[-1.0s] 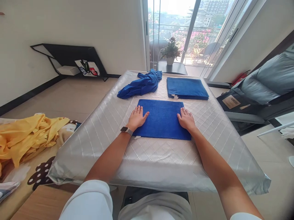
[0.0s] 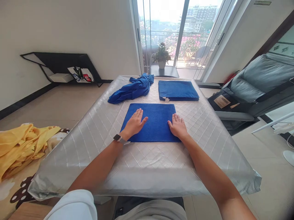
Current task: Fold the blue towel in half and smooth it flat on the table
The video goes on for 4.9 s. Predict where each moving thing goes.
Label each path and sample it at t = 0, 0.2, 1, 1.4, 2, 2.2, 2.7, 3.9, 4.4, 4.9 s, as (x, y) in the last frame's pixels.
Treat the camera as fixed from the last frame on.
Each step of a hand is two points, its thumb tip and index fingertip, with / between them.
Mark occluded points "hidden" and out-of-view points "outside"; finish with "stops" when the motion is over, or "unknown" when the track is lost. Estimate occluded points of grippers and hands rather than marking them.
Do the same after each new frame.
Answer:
left hand: (148, 118)/(143, 111) (175, 126)/(172, 116) (134, 126)/(128, 119) (135, 128)/(129, 120) (152, 133)/(151, 121) (179, 137)/(176, 124) (154, 134)/(150, 123) (135, 135)/(129, 125) (169, 129)/(165, 119) (161, 120)/(156, 113)

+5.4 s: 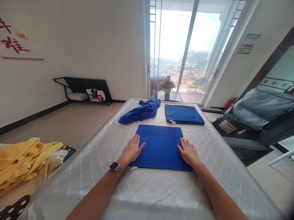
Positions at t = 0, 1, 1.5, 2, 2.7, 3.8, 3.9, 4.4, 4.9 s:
left hand: (144, 144)/(139, 136) (170, 152)/(168, 140) (175, 143)/(171, 135) (142, 134)/(135, 130) (142, 132)/(137, 129) (158, 129)/(154, 125) (151, 127)/(146, 124) (147, 128)/(142, 124) (147, 128)/(142, 124)
right hand: (179, 146)/(181, 139) (177, 139)/(179, 133) (177, 139)/(179, 133) (177, 139)/(179, 133) (175, 133)/(178, 128) unknown

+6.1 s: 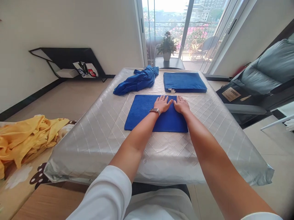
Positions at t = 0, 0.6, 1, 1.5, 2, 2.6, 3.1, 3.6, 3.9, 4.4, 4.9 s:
left hand: (172, 100)/(168, 97) (142, 97)/(137, 94) (160, 97)/(157, 94) (173, 104)/(168, 99) (144, 101)/(138, 97) (173, 104)/(170, 99) (164, 105)/(159, 101) (142, 104)/(137, 100) (140, 106)/(134, 102) (186, 117)/(184, 111) (145, 119)/(142, 111)
right hand: (174, 100)/(178, 96) (174, 100)/(177, 96) (175, 101)/(177, 97) (175, 104)/(177, 99) (175, 103)/(178, 99) (175, 108)/(178, 102) (175, 109)/(178, 103) (176, 109)/(178, 103) (176, 109)/(179, 104) (178, 119)/(178, 109) (176, 116)/(179, 110)

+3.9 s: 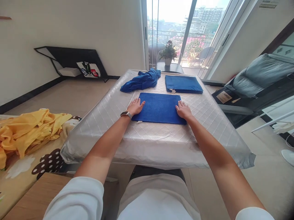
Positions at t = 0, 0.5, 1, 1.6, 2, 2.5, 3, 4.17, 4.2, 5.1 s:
left hand: (145, 102)/(140, 98) (185, 112)/(183, 107) (150, 113)/(146, 107) (147, 114)/(142, 108) (147, 117)/(142, 109) (147, 127)/(144, 117) (180, 125)/(179, 115) (145, 123)/(139, 113) (145, 123)/(139, 113) (175, 111)/(172, 106)
right hand: (176, 106)/(179, 102) (178, 114)/(178, 107) (177, 112)/(179, 107) (177, 115)/(179, 109) (177, 121)/(180, 115) (178, 123)/(180, 116) (179, 123)/(181, 116) (176, 114)/(178, 109) stops

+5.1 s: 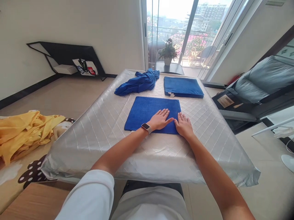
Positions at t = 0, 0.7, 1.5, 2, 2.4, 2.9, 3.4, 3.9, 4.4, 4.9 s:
left hand: (172, 119)/(170, 111) (140, 112)/(136, 107) (148, 112)/(144, 105) (181, 112)/(176, 107) (160, 107)/(155, 103) (145, 104)/(139, 101) (145, 105)/(139, 101) (146, 103)/(143, 99) (183, 108)/(182, 103) (169, 103)/(165, 99)
right hand: (175, 119)/(178, 113) (174, 115)/(178, 110) (174, 111)/(177, 106) (175, 112)/(176, 107) (175, 111)/(177, 106) (175, 111)/(177, 106) (173, 104)/(176, 100) (173, 104)/(176, 100) (174, 107)/(175, 100) (173, 104)/(176, 100)

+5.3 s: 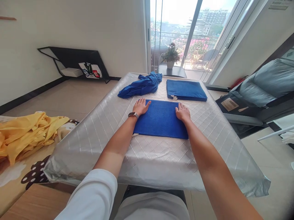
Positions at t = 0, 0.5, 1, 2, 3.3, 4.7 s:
left hand: (150, 102)/(145, 99) (150, 102)/(145, 99) (157, 101)/(151, 98) (152, 104)/(148, 100) (183, 115)/(181, 110) (144, 110)/(140, 104)

